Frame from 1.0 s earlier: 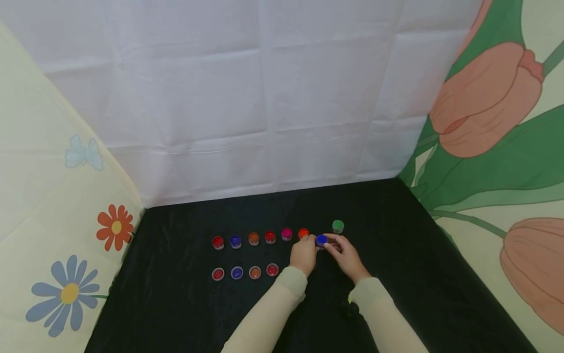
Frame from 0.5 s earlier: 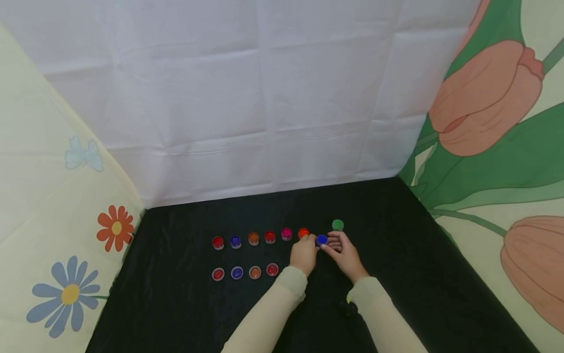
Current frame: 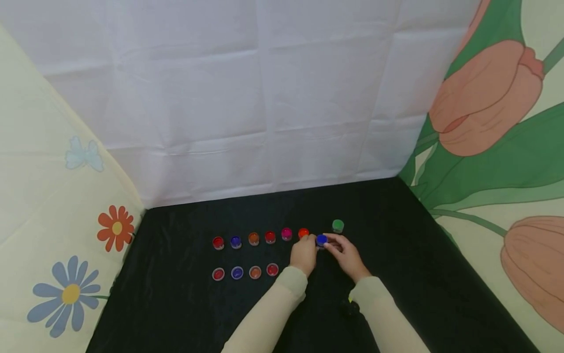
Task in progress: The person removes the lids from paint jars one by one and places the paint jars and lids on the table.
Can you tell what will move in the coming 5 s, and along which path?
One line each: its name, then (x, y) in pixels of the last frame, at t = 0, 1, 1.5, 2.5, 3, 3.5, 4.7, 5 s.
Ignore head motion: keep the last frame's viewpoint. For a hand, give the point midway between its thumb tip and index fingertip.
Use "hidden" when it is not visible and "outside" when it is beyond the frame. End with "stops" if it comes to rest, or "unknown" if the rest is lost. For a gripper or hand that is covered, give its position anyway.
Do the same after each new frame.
blue paint jar lid: (322, 239) (321, 239) (322, 239) (322, 238) (322, 238) (322, 239) (328, 236) (336, 241)
right hand: (336, 240) (337, 238) (335, 242) (337, 240) (335, 240) (336, 240) (342, 237) (350, 243)

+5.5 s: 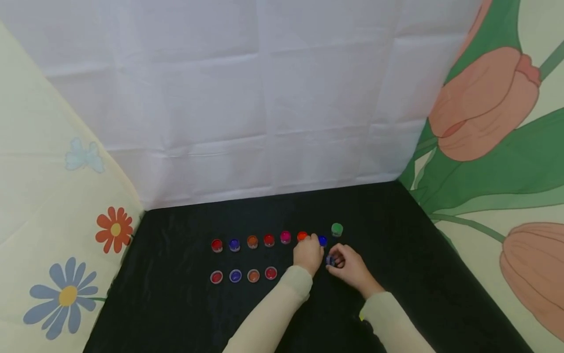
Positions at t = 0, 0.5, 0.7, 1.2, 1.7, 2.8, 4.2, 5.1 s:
green paint jar: (337, 232) (337, 232) (337, 232) (337, 232) (337, 232) (338, 235) (338, 249) (338, 250)
green paint jar lid: (337, 227) (337, 227) (337, 227) (337, 227) (337, 227) (338, 230) (338, 244) (338, 246)
left hand: (330, 246) (330, 239) (329, 237) (329, 242) (343, 240) (346, 240) (347, 248) (349, 245)
right hand: (341, 262) (335, 270) (334, 271) (335, 269) (360, 248) (356, 234) (352, 246) (353, 249)

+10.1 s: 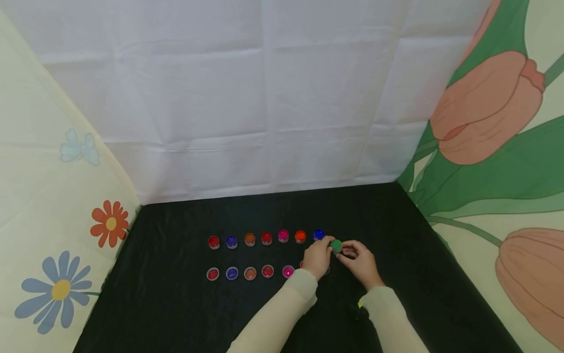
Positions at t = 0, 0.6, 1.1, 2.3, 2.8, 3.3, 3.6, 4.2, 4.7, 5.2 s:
green paint jar: (337, 250) (336, 250) (336, 249) (336, 250) (336, 250) (337, 250) (338, 250) (337, 249) (337, 248) (341, 236)
green paint jar lid: (337, 244) (336, 244) (336, 244) (336, 244) (336, 244) (336, 245) (337, 245) (335, 241) (332, 248) (340, 262)
left hand: (346, 244) (346, 244) (346, 245) (347, 245) (347, 243) (349, 245) (350, 245) (349, 240) (346, 249) (355, 264)
right hand: (352, 250) (351, 250) (351, 251) (350, 250) (350, 250) (350, 250) (350, 250) (350, 250) (350, 250) (356, 238)

